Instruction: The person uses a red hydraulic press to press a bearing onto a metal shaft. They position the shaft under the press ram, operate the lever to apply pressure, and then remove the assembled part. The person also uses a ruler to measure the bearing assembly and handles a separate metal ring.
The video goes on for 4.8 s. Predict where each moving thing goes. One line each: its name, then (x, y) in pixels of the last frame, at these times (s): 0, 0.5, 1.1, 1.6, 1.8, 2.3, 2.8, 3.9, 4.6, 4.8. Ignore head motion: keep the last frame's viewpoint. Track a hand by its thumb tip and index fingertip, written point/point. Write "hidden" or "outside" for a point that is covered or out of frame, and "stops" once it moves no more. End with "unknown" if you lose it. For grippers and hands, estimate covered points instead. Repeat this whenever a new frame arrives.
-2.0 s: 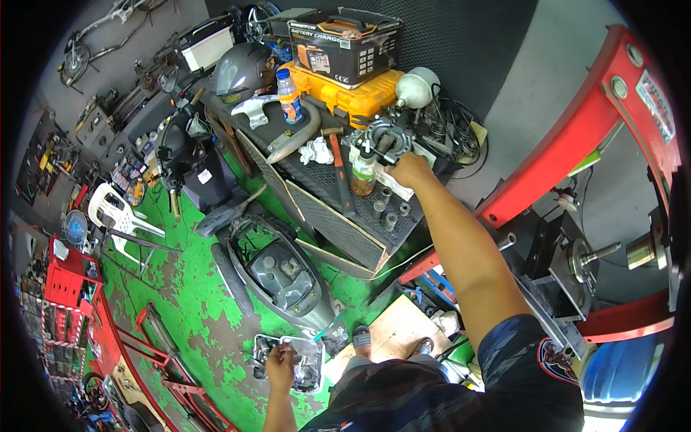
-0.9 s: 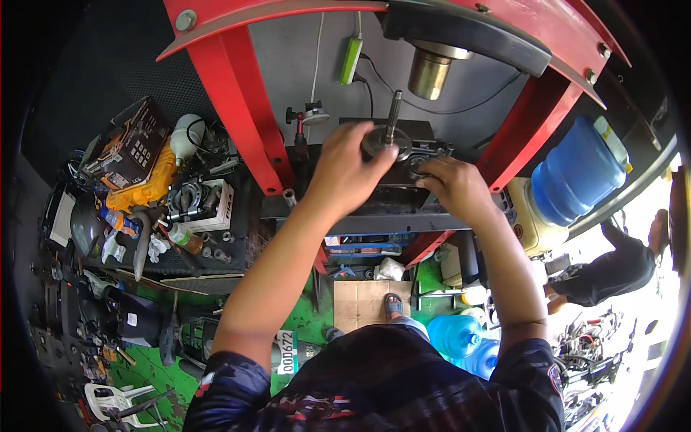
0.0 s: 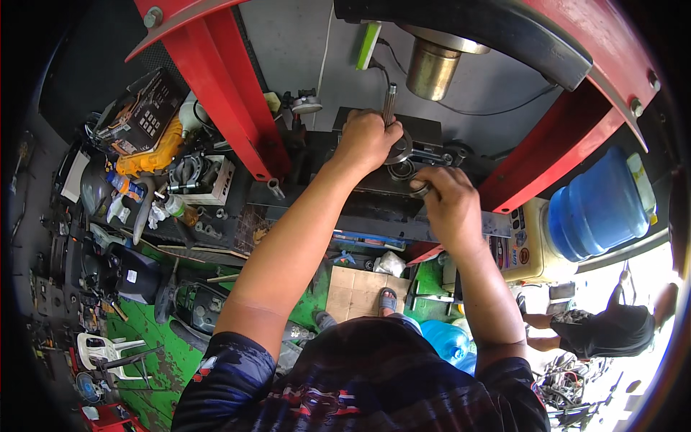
steel crankshaft with connecting rod: (395, 144) (389, 142) (389, 144) (378, 141) stops
ball bearing: (422, 190) (407, 123) (398, 122) hidden hidden hidden hidden hidden hidden hidden
steel socket sleeve: (275, 189) (275, 189) (275, 189) (275, 188) (276, 188) (415, 187) (404, 128) (403, 136) stops
chrome socket sleeve: (211, 233) (211, 233) (211, 233) (211, 233) hidden hidden hidden (215, 237) (190, 235) (204, 232)
left hand: (399, 124)/(387, 124) (390, 133)/(382, 125) (392, 130)/(383, 127) (285, 186)/(268, 174) (286, 191)/(274, 183) (416, 218)/(397, 189) (388, 179)/(363, 129) (222, 231)/(210, 235) (198, 235)/(191, 225) (196, 239)/(207, 214)
right hand: (434, 186)/(425, 177) (409, 119)/(409, 115) (402, 118)/(401, 118) (428, 210)/(427, 190) (383, 251)/(383, 231) (403, 202)/(410, 168) (398, 141)/(401, 126) (352, 295)/(344, 269) (348, 307)/(342, 282) (322, 294)/(318, 250)

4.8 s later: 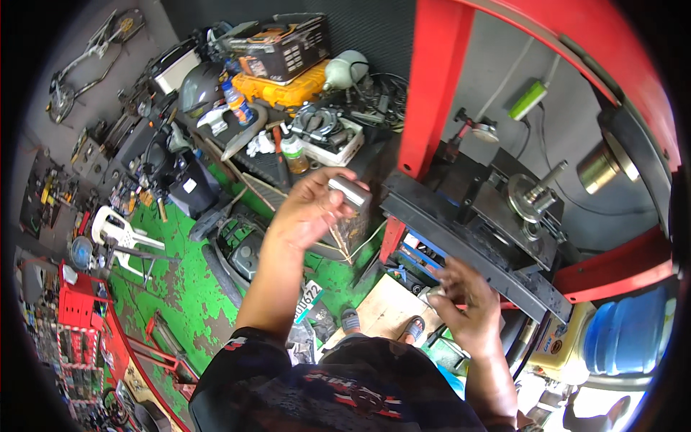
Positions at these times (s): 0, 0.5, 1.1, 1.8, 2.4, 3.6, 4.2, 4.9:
chrome socket sleeve: (349, 191) (512, 266) (582, 197) (565, 184) (562, 186) (562, 186) (556, 181) (559, 186)
short steel spacer: hidden hidden hidden hidden (311, 188) (537, 251) (553, 217) (566, 179)
left hand: (336, 194)/(352, 175) (495, 269)/(499, 245) (526, 208)/(524, 160) (531, 198)/(527, 162) (316, 186)/(310, 181) (538, 268)/(548, 229) (552, 197)/(549, 179) (549, 196)/(550, 179)
right hand: (429, 302)/(449, 263) (486, 289)/(513, 252) (568, 198)/(574, 181) (550, 192)/(557, 175) (500, 326)/(508, 301) (522, 266)/(540, 241) (576, 186)/(569, 175) (564, 177)/(560, 171)

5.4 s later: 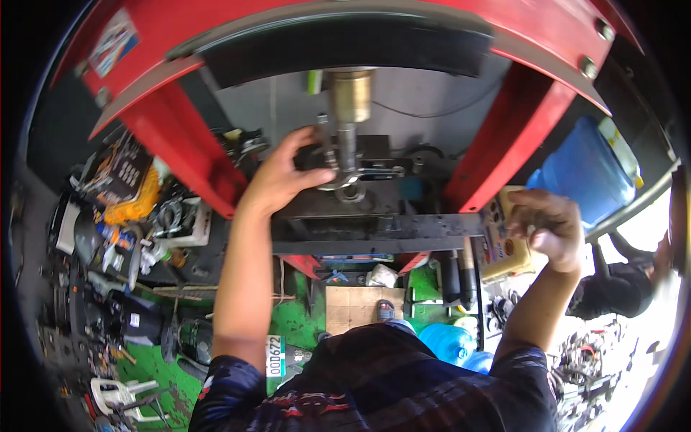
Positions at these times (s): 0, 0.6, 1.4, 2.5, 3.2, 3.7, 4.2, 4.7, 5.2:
black press pump lever: (478, 283) (478, 283) (478, 283) (478, 283) (529, 261) (494, 300) (561, 194) (557, 215) (504, 284)
left hand: (332, 177)/(313, 129) (346, 217)/(296, 157) (345, 208)/(296, 161) (337, 212)/(321, 153) (343, 208)/(325, 151) (338, 164)/(331, 135) (345, 158)/(342, 142) (336, 132)/(342, 115) (339, 130)/(343, 114)
right hand: (529, 238)/(514, 192) (451, 151)/(448, 153) (438, 150)/(438, 151) (479, 213)/(477, 203) (537, 233)/(516, 244) (489, 271)/(489, 286) (560, 175)/(535, 192) (558, 187)/(530, 207) (515, 242)/(498, 276)

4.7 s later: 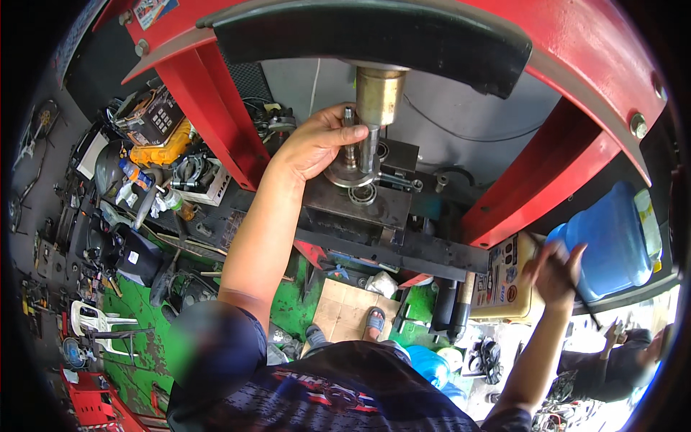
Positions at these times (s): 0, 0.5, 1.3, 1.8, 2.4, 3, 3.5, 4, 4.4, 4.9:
black press pump lever: (567, 279) (494, 330) (556, 244) (473, 333) (479, 334) (536, 299) (487, 333) (540, 295) (477, 330) (538, 306)
left hand: (364, 130)/(376, 114) (367, 128)/(377, 113) (367, 128)/(378, 114) (368, 128)/(380, 116) (368, 128)/(379, 114) (365, 128)/(376, 115) (347, 148)/(339, 132) (422, 207)/(423, 191) (420, 198)/(420, 194) (426, 198)/(425, 199)
right hand: (579, 248)/(544, 261) (520, 292)/(492, 321) (582, 240)/(553, 246) (474, 315)/(473, 319) (473, 318)/(472, 317) (536, 276)/(527, 278) (488, 309)/(481, 316) (541, 286)/(537, 284) (474, 324)/(470, 320) (543, 327)/(549, 289)

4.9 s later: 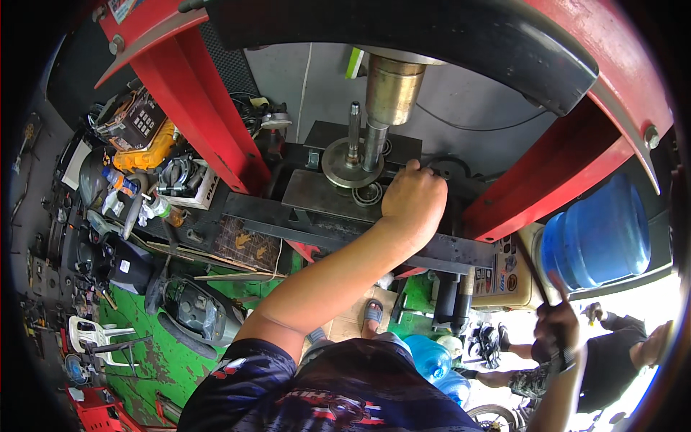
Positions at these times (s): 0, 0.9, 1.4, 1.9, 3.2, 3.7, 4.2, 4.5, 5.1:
black press pump lever: (543, 297) (473, 320) (517, 303) (520, 296) hidden (494, 297) stops
left hand: (429, 194)/(428, 195) (427, 196)/(426, 197) (426, 191)/(429, 191) (425, 189)/(428, 189) (265, 201)/(269, 178) (291, 189)/(296, 169) (305, 171)/(303, 154) (332, 153)/(322, 123) (338, 111)/(345, 94)
right hand: (548, 317)/(551, 278) (462, 342)/(482, 320) (513, 345)/(527, 313) (521, 333)/(530, 304) (417, 175)/(412, 187) (412, 179)/(407, 188) (408, 180)/(402, 189) (407, 179)/(401, 187) (476, 202)/(469, 204)

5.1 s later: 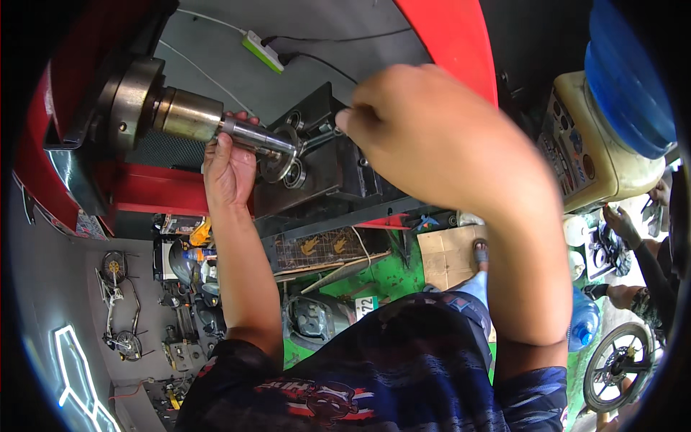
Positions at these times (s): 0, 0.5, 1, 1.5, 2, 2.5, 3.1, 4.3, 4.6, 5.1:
steel socket sleeve: (278, 145) (278, 145) (278, 145) (278, 145) (278, 145) (278, 145) (278, 135) (292, 124) (296, 122) (261, 234)
chrome socket sleeve: (247, 134) (252, 137) (249, 139) (248, 142) (249, 142) (247, 142) (263, 120) (283, 104) (286, 103) (256, 201)
short steel spacer: (228, 125) (234, 129) (229, 131) (226, 133) (227, 132) (228, 134) hidden (235, 123) (220, 149) (214, 280)
left hand: (221, 140)/(228, 117) (241, 136)/(245, 117) (232, 143)/(240, 120) (220, 155)/(232, 133) (224, 153)/(234, 131) (237, 145)/(243, 124) (256, 111)/(258, 93) (264, 114)/(242, 102) (257, 143)/(234, 128) (235, 270)/(226, 267)
right hand: (369, 109)/(388, 111) (532, 39)/(548, 53) (503, 47)/(506, 67) (492, 73)/(494, 83) (496, 77)/(498, 78) (519, 53)/(524, 47) (271, 139)/(284, 103) (290, 131)/(295, 110) (288, 124)/(301, 114) (262, 229)/(261, 216)

